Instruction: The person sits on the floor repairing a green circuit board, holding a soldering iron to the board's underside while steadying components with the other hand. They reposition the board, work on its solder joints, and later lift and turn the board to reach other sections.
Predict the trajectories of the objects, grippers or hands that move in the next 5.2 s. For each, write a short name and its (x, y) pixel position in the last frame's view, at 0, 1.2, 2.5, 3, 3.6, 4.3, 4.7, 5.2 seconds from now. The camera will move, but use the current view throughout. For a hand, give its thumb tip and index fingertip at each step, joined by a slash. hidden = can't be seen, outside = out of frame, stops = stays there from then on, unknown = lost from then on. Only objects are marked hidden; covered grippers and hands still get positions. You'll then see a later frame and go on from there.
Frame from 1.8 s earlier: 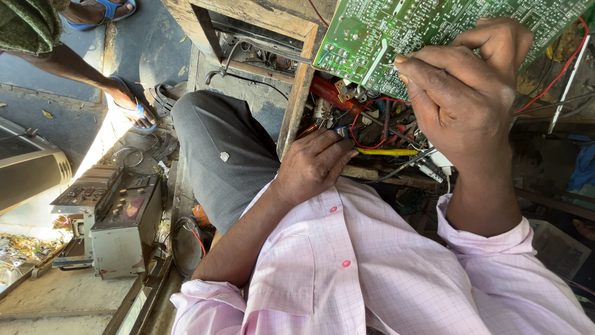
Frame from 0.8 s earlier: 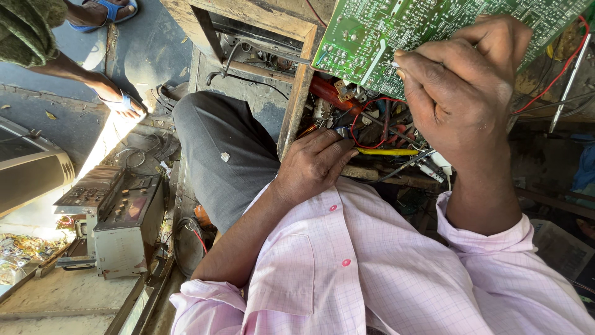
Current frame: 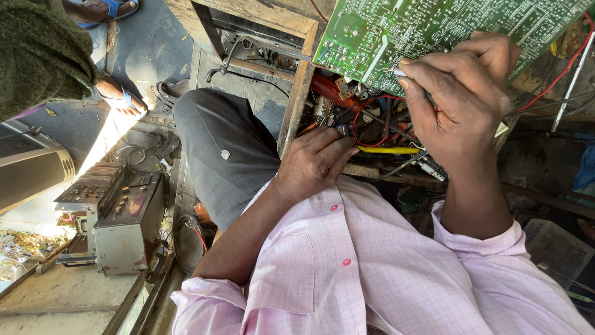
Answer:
small pale electronic component with wire leads: (399, 72) (504, 62) hidden (432, 70) (361, 41) (338, 49) (332, 47) (315, 38)
left hand: (354, 155)/(352, 143) (339, 137)/(336, 125) (316, 147)/(314, 138) (325, 144)/(322, 130) (325, 144)/(321, 129) (317, 148)/(313, 132) (315, 146)/(311, 132) (303, 143)/(299, 128)
right hand: (402, 80)/(403, 73) (507, 67)/(517, 56) outside (432, 70)/(441, 62) (361, 47)/(363, 30) (349, 52)/(337, 42) (347, 48)/(324, 36) (328, 41)/(309, 33)

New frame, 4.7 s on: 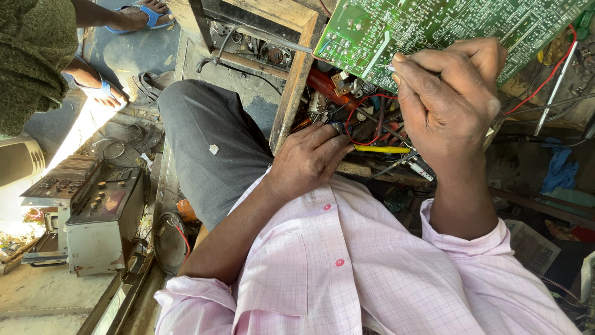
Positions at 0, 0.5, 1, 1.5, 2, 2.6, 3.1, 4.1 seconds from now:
small pale electronic component with wire leads: (391, 68) (378, 60) (375, 65) (410, 89) (419, 146) hidden hidden hidden
left hand: (351, 151)/(348, 138) (341, 148)/(338, 134) (338, 149)/(335, 137) (336, 148)/(333, 137) (330, 149)/(330, 141) (326, 145)/(326, 138) (326, 149)/(325, 141) (331, 151)/(328, 143)
right hand: (400, 68)/(390, 60) (386, 62)/(379, 57) (384, 67)/(375, 62) (409, 86)/(418, 84) (415, 148)/(428, 144) (549, 95)/(565, 88) (428, 178)/(437, 180) (382, 175)/(394, 169)

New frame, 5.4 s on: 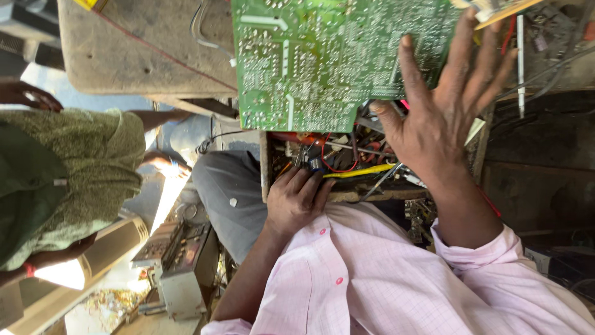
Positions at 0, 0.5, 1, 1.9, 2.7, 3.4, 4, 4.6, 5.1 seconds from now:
green-handled screwdriver: (521, 33) (521, 33) (521, 33) (521, 33) (521, 33) (521, 33) (521, 33) (521, 33) (527, 79)
right hand: (376, 108)/(404, 43) (375, 116)/(400, 59) (386, 132)/(410, 75) (317, 166)/(328, 105) (333, 177)/(354, 121) (519, 110)/(547, 101) (520, 81)/(524, 93) (564, 115)/(586, 102) (533, 95)/(531, 85)

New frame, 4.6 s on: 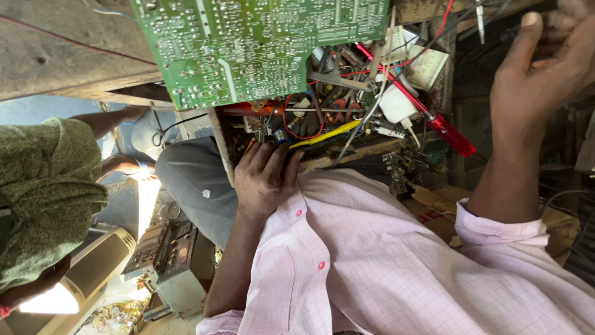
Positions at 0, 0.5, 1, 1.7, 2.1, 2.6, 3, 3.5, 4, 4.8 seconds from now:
green-handled screwdriver: (480, 14) (488, 0) (547, 7) hidden hidden (357, 168) (309, 164) (284, 149) (282, 149) (283, 158)
right hand: (527, 36)/(547, 17) (493, 20)/(491, 8) (553, 18)/(530, 29) (532, 83)/(532, 85) (502, 85)/(510, 81) (340, 113)/(355, 104) (308, 98)/(321, 92) (291, 87)/(306, 82) (288, 85)/(303, 80) (295, 92)/(309, 88)

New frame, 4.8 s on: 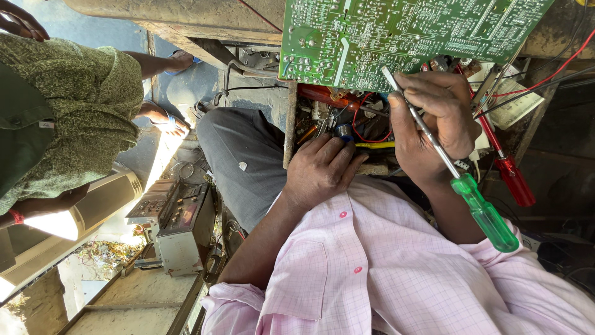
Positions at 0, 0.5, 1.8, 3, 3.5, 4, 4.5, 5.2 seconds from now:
green-handled screwdriver: (446, 161) (436, 161) (422, 167) (421, 169) (420, 170) (417, 170) (419, 172) (414, 171)
right hand: (390, 92)/(412, 93) (384, 97)/(406, 96) (376, 99)/(394, 101) (373, 105)/(390, 105) (373, 106)/(390, 108) (370, 107)/(385, 109) (374, 113)/(394, 115) (369, 111)/(386, 114)

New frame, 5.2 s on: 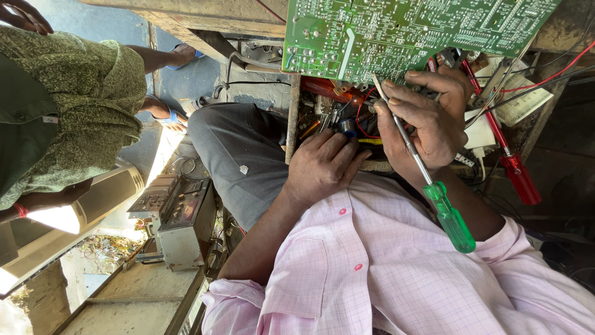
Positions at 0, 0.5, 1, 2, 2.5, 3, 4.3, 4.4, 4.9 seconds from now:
green-handled screwdriver: (420, 165) (424, 167) (418, 171) (409, 169) (416, 174) (421, 175) stops
right hand: (375, 103)/(391, 106) (382, 107)/(400, 109) (377, 112)/(395, 115) (370, 112)/(388, 115) (378, 115)/(395, 118) (385, 116)/(402, 119) (390, 115)/(408, 120) stops

